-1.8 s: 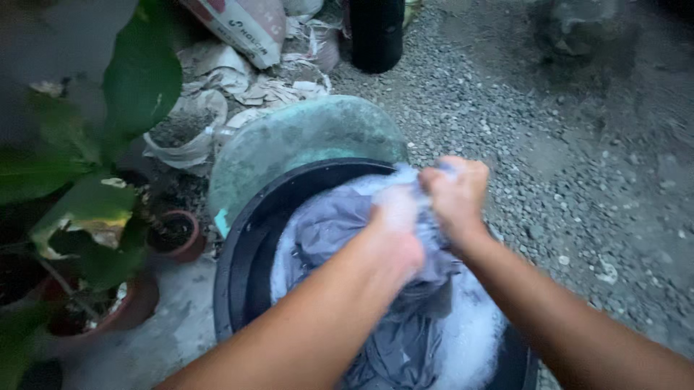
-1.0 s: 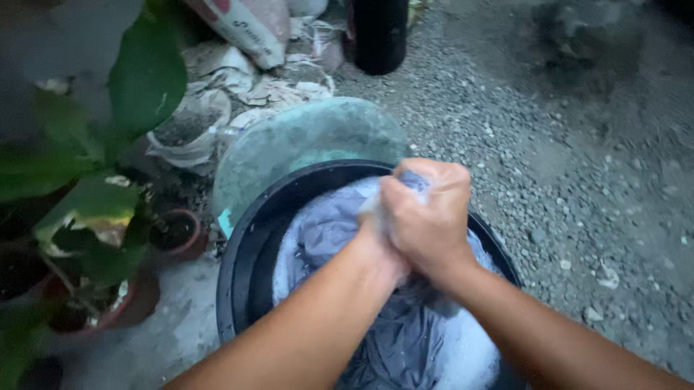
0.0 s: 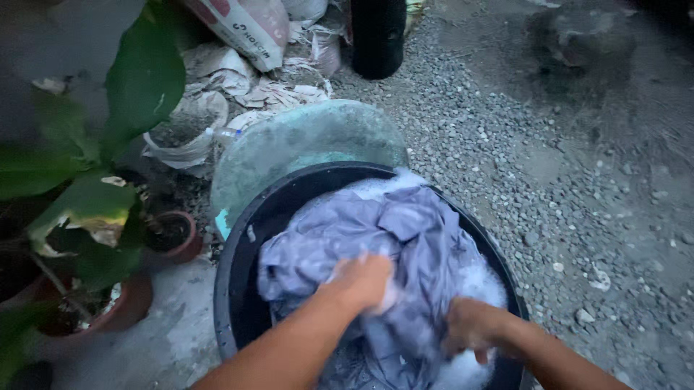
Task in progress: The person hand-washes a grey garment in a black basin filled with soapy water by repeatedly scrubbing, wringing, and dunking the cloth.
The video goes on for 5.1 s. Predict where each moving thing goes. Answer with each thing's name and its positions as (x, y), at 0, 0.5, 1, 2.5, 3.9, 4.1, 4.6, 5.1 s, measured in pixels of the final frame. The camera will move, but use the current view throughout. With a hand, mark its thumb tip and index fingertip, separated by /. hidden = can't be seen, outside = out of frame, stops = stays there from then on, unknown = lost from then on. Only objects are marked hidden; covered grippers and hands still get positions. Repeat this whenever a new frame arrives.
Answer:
grey garment: (385, 271) (380, 284) (375, 297) (379, 301) (380, 304) (384, 310) (394, 291) (373, 306)
left hand: (381, 281)/(382, 275) (382, 300)/(380, 295) (357, 322)/(352, 317) (353, 273)/(353, 246) (329, 295)/(329, 269) (330, 279)/(327, 269) (361, 277)/(352, 240) (335, 260)/(326, 239)
right hand: (455, 350)/(456, 349) (413, 285)/(406, 254) (419, 241)/(417, 243) (373, 275)/(379, 256) (430, 249)/(430, 242) (418, 255)/(424, 257) (338, 338)/(330, 307) (408, 280)/(406, 284)

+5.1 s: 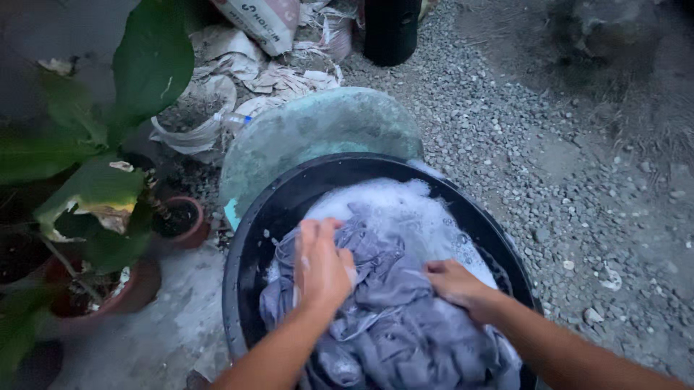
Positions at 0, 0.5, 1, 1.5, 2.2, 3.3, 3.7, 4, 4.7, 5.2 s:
grey garment: (385, 303) (384, 287) (391, 298) (420, 272) (384, 295) (393, 282) (386, 301) (410, 305) (401, 311) (407, 309)
left hand: (348, 256)/(339, 234) (356, 265)/(347, 236) (361, 298)/(340, 266) (360, 242)/(416, 257) (372, 231)/(360, 213) (369, 202)/(371, 200) (376, 190)/(402, 191) (413, 207)/(424, 214) (408, 205)/(427, 210) (412, 209)/(426, 214)
right hand: (421, 278)/(418, 282) (374, 223)/(386, 214) (440, 256)/(443, 250) (436, 228)/(429, 231) (370, 295)/(376, 241) (446, 218)/(449, 192) (374, 203)/(375, 220) (413, 188)/(417, 194) (394, 202)/(405, 208) (408, 199)/(419, 202)

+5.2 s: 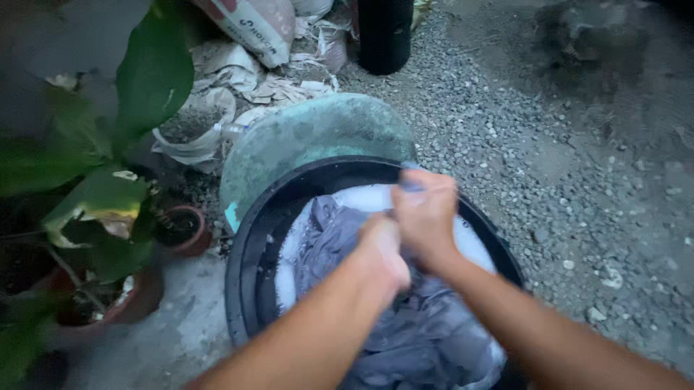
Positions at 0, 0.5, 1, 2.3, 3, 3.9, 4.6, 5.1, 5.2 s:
grey garment: (401, 303) (401, 307) (389, 292) (392, 287) (390, 284) (387, 299) (397, 287) (393, 297) (392, 299)
left hand: (405, 208)/(419, 212) (399, 207)/(413, 209) (321, 201)/(300, 201) (391, 267)/(384, 237) (331, 198)/(330, 208) (359, 248)/(353, 241) (316, 214)/(309, 202) (369, 272)/(368, 255) (373, 268)/(374, 255)
right hand: (396, 195)/(407, 198) (379, 189)/(389, 198) (436, 296)/(423, 274) (429, 340)/(425, 315) (414, 278)/(397, 254) (409, 321)/(409, 302) (442, 297)/(453, 288) (407, 288)/(414, 235) (405, 288)/(399, 234)

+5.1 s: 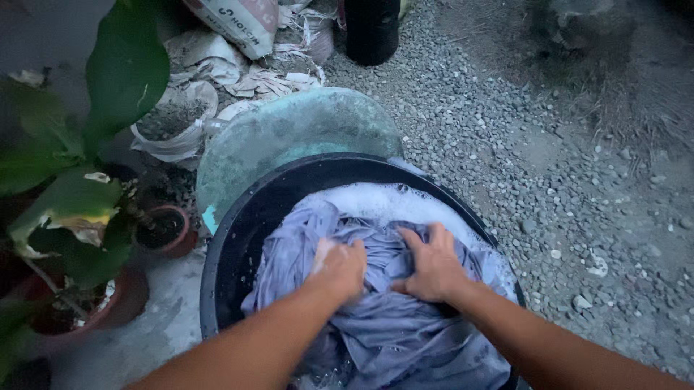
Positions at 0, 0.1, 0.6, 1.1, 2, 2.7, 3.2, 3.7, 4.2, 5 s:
grey garment: (380, 298) (378, 300) (389, 277) (387, 286) (391, 281) (403, 294) (403, 293) (400, 293) (393, 291) (406, 289)
left hand: (355, 273)/(354, 256) (358, 269)/(359, 255) (296, 224)/(284, 210) (314, 248)/(301, 228) (338, 222)/(337, 211) (389, 200)/(396, 210) (387, 203)/(391, 214) (383, 197)/(386, 209) (377, 186)/(381, 200) (387, 201)/(381, 216)
right hand: (394, 288)/(401, 234) (391, 288)/(385, 234) (440, 225)/(454, 212) (395, 331)/(379, 301) (450, 185)/(424, 202) (373, 181)/(383, 195) (377, 194)/(378, 196) (368, 193)/(378, 196) (358, 183)/(374, 193) (382, 184)/(390, 192)

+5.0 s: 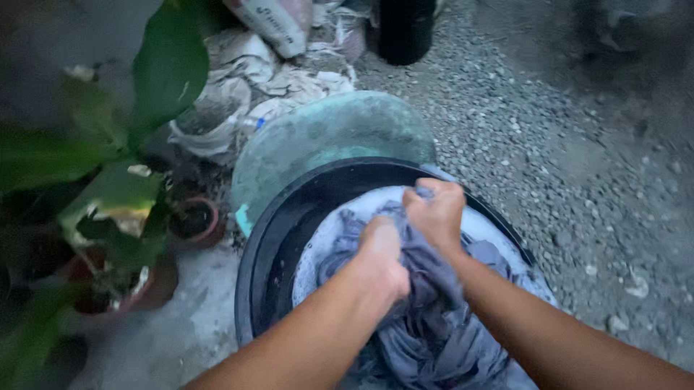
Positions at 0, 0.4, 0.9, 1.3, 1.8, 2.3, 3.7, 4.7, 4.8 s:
grey garment: (428, 298) (426, 299) (405, 292) (431, 275) (407, 286) (409, 299) (415, 303) (400, 285) (399, 287)
left hand: (410, 207)/(402, 221) (408, 202)/(399, 218) (351, 231)/(335, 215) (371, 249)/(366, 236) (363, 187)/(383, 195) (395, 199)/(408, 209) (413, 206)/(416, 218) (390, 306)/(377, 240) (382, 301)/(355, 248)
right hand: (406, 191)/(415, 199) (420, 193)/(433, 201) (406, 269)/(414, 261) (480, 153)/(451, 181) (408, 200)/(391, 194) (387, 212)/(396, 220) (390, 212)/(402, 225) (425, 346)/(436, 275) (420, 331)/(429, 268)

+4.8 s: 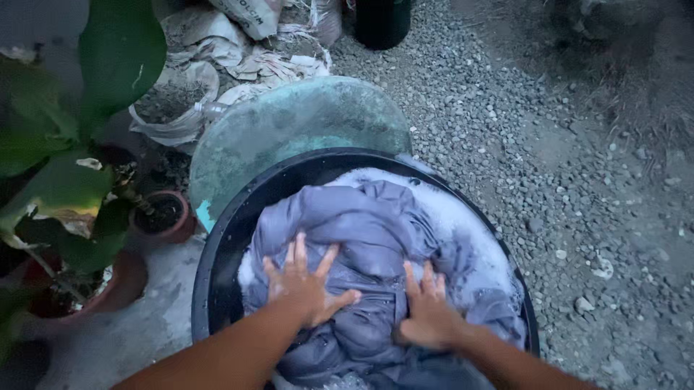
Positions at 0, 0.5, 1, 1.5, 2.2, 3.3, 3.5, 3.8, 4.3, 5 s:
grey garment: (380, 282) (380, 288) (401, 267) (406, 264) (388, 285) (394, 283) (403, 280) (387, 278) (402, 290) (376, 270)
left hand: (361, 297)/(335, 241) (354, 278)/(344, 270) (387, 203)/(349, 166) (317, 136)/(358, 145) (381, 179)/(395, 185) (399, 161)/(412, 169) (405, 163)/(415, 170) (382, 171)/(395, 176) (401, 160)/(411, 167) (362, 348)/(369, 252)
right hand: (400, 326)/(411, 262) (424, 267)/(413, 253) (438, 176)/(418, 190) (447, 213)/(435, 177) (377, 197)/(390, 201) (391, 173)/(408, 172) (407, 165)/(429, 154) (377, 196)/(397, 192) (398, 183)/(418, 183) (372, 340)/(398, 257)

